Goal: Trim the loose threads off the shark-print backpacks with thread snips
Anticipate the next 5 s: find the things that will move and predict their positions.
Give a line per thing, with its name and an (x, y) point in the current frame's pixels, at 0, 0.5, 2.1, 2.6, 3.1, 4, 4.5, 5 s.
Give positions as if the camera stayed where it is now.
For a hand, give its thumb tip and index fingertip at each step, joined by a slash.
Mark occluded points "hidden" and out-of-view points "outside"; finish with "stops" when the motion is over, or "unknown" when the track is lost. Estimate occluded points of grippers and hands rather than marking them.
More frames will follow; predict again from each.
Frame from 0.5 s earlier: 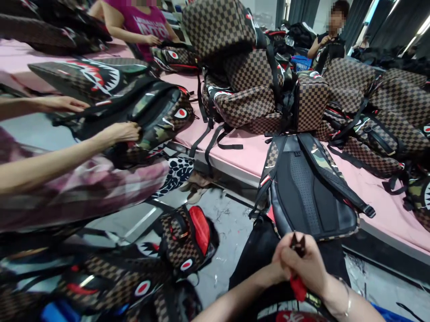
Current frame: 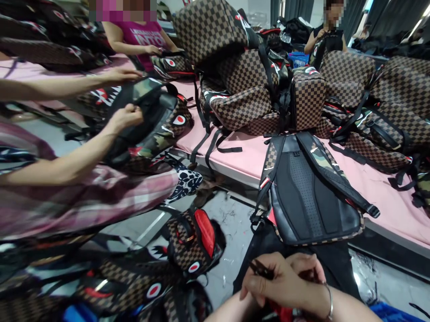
checkered shark-print backpack: (309, 191) (306, 184) (255, 201) (290, 178) (289, 175) (298, 170) stops
red thread snips: (267, 279) (300, 219) hidden (291, 179) (293, 182) (296, 187) (298, 186) (295, 179)
right hand: (244, 284)/(240, 302) (293, 214)/(288, 211) unknown

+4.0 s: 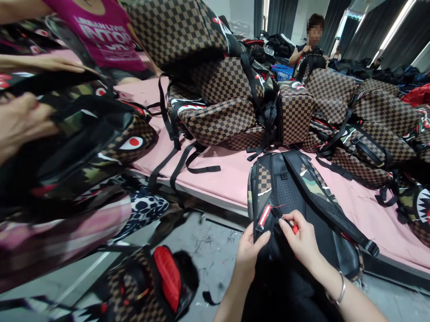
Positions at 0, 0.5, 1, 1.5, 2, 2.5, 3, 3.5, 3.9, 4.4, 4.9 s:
checkered shark-print backpack: (299, 219) (297, 216) (298, 219) (283, 235) (269, 227) (259, 227) (271, 234) (277, 236) (280, 239) (279, 242) (266, 242)
red thread snips: (292, 227) (294, 225) (291, 216) (287, 201) (275, 195) (271, 215) (275, 226) (276, 226) (278, 226) (292, 204) (273, 187)
left hand: (271, 232)/(266, 216) (273, 233)/(268, 217) (270, 233)/(267, 219) (255, 234)/(254, 219) (244, 234)/(249, 219) (246, 230)/(250, 215) (262, 227)/(261, 214) (270, 226)/(266, 211) (273, 227)/(268, 209) (260, 225)/(259, 213) (250, 225)/(253, 211)
right hand: (281, 222)/(284, 223) (284, 219)/(284, 221) (280, 214)/(281, 215) (277, 207)/(278, 205) (266, 205)/(267, 202) (265, 219)/(263, 213) (274, 231)/(270, 223) (277, 229)/(274, 222) (278, 229)/(275, 222) (284, 209)/(282, 202) (269, 193)/(265, 189)

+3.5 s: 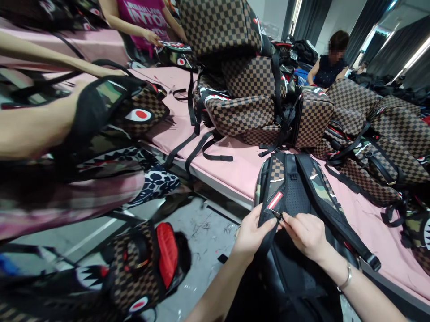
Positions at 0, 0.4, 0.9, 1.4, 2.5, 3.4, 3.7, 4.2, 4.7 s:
checkered shark-print backpack: (299, 224) (300, 225) (301, 225) (299, 226) (295, 224) (307, 229) (315, 229) (318, 229) (322, 228)
red thread snips: (285, 221) (287, 221) (303, 204) (286, 184) (272, 195) (302, 272) (295, 284) (279, 286) (278, 279)
left hand: (280, 220)/(276, 206) (282, 221)/(278, 204) (270, 217)/(269, 207) (261, 216)/(264, 203) (266, 215)/(269, 204) (257, 282)/(250, 248) (262, 276)/(256, 267) (259, 274)/(255, 275) (258, 273)/(252, 277)
right hand: (285, 224)/(283, 217) (286, 224)/(284, 218) (294, 207)/(293, 199) (281, 189)/(277, 185) (272, 201)/(268, 197) (291, 272)/(291, 262) (290, 288)/(287, 279) (278, 292)/(276, 281) (275, 286)/(276, 278)

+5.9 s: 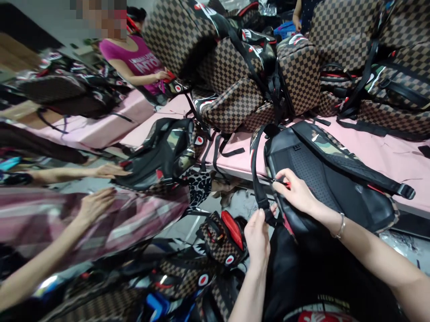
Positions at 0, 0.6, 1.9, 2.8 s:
red thread snips: (281, 182) (278, 201) (272, 203) (286, 200)
right hand: (272, 188)/(275, 183) (277, 204)/(273, 201) (273, 207)/(270, 202) (276, 206)/(274, 200)

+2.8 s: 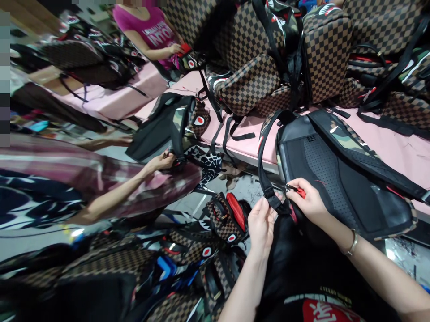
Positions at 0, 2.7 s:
checkered shark-print backpack: (339, 174) (338, 194)
red thread snips: (296, 191) (325, 227)
left hand: (269, 199)/(272, 194) (302, 230)/(301, 222)
right hand: (285, 195)/(284, 189) (307, 218)/(311, 227)

